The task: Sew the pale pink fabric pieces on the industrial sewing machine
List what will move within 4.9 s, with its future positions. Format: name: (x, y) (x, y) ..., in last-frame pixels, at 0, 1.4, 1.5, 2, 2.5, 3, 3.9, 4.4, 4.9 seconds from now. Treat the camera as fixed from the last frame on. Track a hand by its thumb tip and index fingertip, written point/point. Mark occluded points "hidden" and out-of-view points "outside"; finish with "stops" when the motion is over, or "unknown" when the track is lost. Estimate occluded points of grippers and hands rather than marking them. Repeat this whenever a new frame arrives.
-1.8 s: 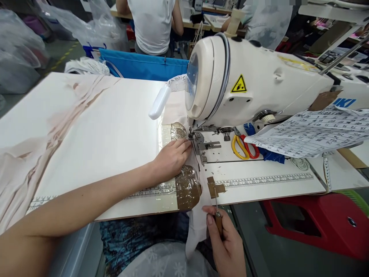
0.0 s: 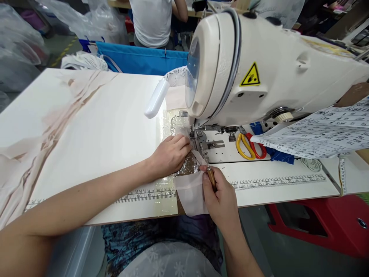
wooden-handled awl: (209, 172) (203, 160) (202, 160) (200, 158) (199, 157) (199, 154) (200, 157) (211, 208) (209, 207)
pale pink fabric piece: (192, 178) (187, 165) (186, 163) (185, 162) (185, 162) (185, 163) (185, 167) (193, 188) (194, 188)
left hand: (185, 151)/(192, 148) (185, 138)/(188, 142) (186, 137)/(189, 142) (184, 138)/(189, 142) (186, 138)/(189, 142) (187, 139)/(187, 140) (187, 140)/(193, 145) (193, 155)/(195, 148) (191, 159)/(196, 148)
right hand: (206, 174)/(199, 169) (206, 167)/(202, 158) (205, 165)/(200, 157) (203, 164)/(200, 155) (202, 163)/(198, 154) (201, 164)/(198, 154) (204, 167)/(202, 158) (217, 216)/(207, 202) (216, 215)/(205, 199)

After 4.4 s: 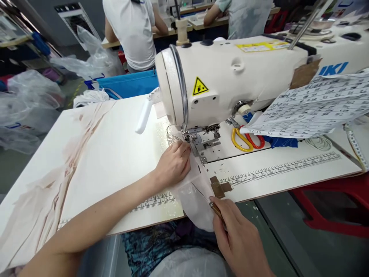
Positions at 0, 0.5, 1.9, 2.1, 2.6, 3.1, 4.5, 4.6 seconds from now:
wooden-handled awl: (212, 205) (210, 205) (204, 198) (202, 194) (200, 187) (205, 194) (228, 194) (228, 193)
pale pink fabric piece: (193, 189) (192, 189) (186, 185) (185, 184) (181, 173) (173, 146) (171, 141) (171, 141)
left hand: (189, 157)/(190, 151) (189, 162)/(192, 151) (191, 168)/(191, 157) (190, 167)/(190, 153) (181, 157)/(186, 147) (193, 169)/(192, 153) stops
right hand: (219, 212)/(208, 200) (218, 211)/(206, 197) (209, 202)/(208, 212) (207, 199)/(206, 208) (200, 192)/(195, 198) (206, 198)/(204, 209) (223, 199)/(217, 198) (223, 198)/(218, 196)

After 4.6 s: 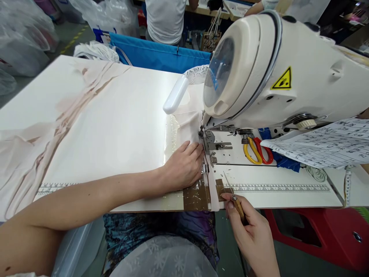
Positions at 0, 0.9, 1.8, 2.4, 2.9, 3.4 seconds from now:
wooden-handled awl: (234, 199) (205, 174) (202, 152) (200, 171) (194, 172) (188, 173)
pale pink fabric piece: (190, 131) (186, 124) (185, 123) (182, 116) (183, 119) (183, 119)
pale pink fabric piece: hidden hidden hidden hidden (20, 140) (8, 133)
left hand: (204, 167)/(203, 153) (199, 155)/(196, 152) (194, 150)/(195, 148) (184, 147)/(190, 144) (4, 170)/(5, 166) (5, 164)/(26, 157)
right hand: (229, 203)/(221, 198) (201, 173)/(196, 165) (199, 165)/(198, 155) (201, 181)/(198, 164) unknown

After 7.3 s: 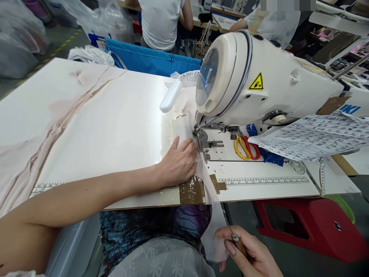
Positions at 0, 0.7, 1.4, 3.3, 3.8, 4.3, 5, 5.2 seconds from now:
wooden-handled awl: hidden (224, 205) (220, 212) hidden (213, 173) (204, 151) stops
pale pink fabric piece: (203, 175) (204, 174) (201, 175) (203, 184) (200, 166) (194, 160) stops
left hand: (197, 162)/(198, 151) (193, 153)/(194, 146) (192, 149)/(193, 145) (192, 143)/(193, 145) (195, 138)/(192, 141) (196, 138)/(193, 139) (196, 138)/(192, 140) (195, 139)/(196, 142)

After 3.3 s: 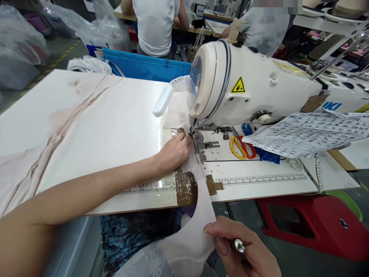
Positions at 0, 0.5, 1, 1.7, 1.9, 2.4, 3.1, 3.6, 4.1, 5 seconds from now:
wooden-handled awl: hidden (208, 174) (200, 153) (199, 154) (198, 154) (213, 225) (222, 232) (211, 209) (216, 195) (209, 174)
pale pink fabric piece: (200, 185) (196, 167) (190, 162) (189, 161) (190, 162) (201, 178) (204, 183) (196, 182) (201, 184) (193, 180)
left hand: (188, 145)/(189, 147) (191, 140)/(187, 143) (192, 140)/(188, 141) (191, 140)/(188, 142) (190, 141)/(191, 144) (189, 148)/(191, 148) (185, 155)/(195, 150) (183, 150)/(194, 146) (187, 146)/(193, 144) (186, 147)/(194, 148)

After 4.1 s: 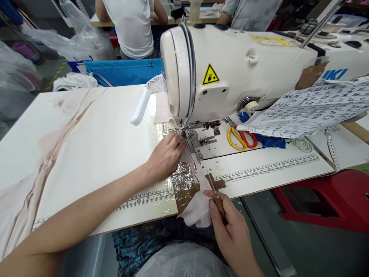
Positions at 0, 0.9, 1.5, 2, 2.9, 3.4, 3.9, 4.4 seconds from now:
wooden-handled awl: (216, 196) (205, 175) (199, 163) (190, 175) (194, 156) stops
pale pink fabric piece: (199, 186) (190, 184) (185, 180) (177, 181) (181, 167) stops
left hand: (179, 149)/(187, 145) (179, 150)/(187, 149) (180, 151)/(186, 147) (181, 150)/(183, 146) (179, 138)/(182, 142) (179, 138)/(181, 142) (181, 137)/(182, 142) (182, 138)/(181, 142)
right hand: (212, 202)/(203, 193) (203, 179)/(195, 176) (196, 168)/(190, 166) (188, 181)/(180, 171) (197, 162)/(193, 155) stops

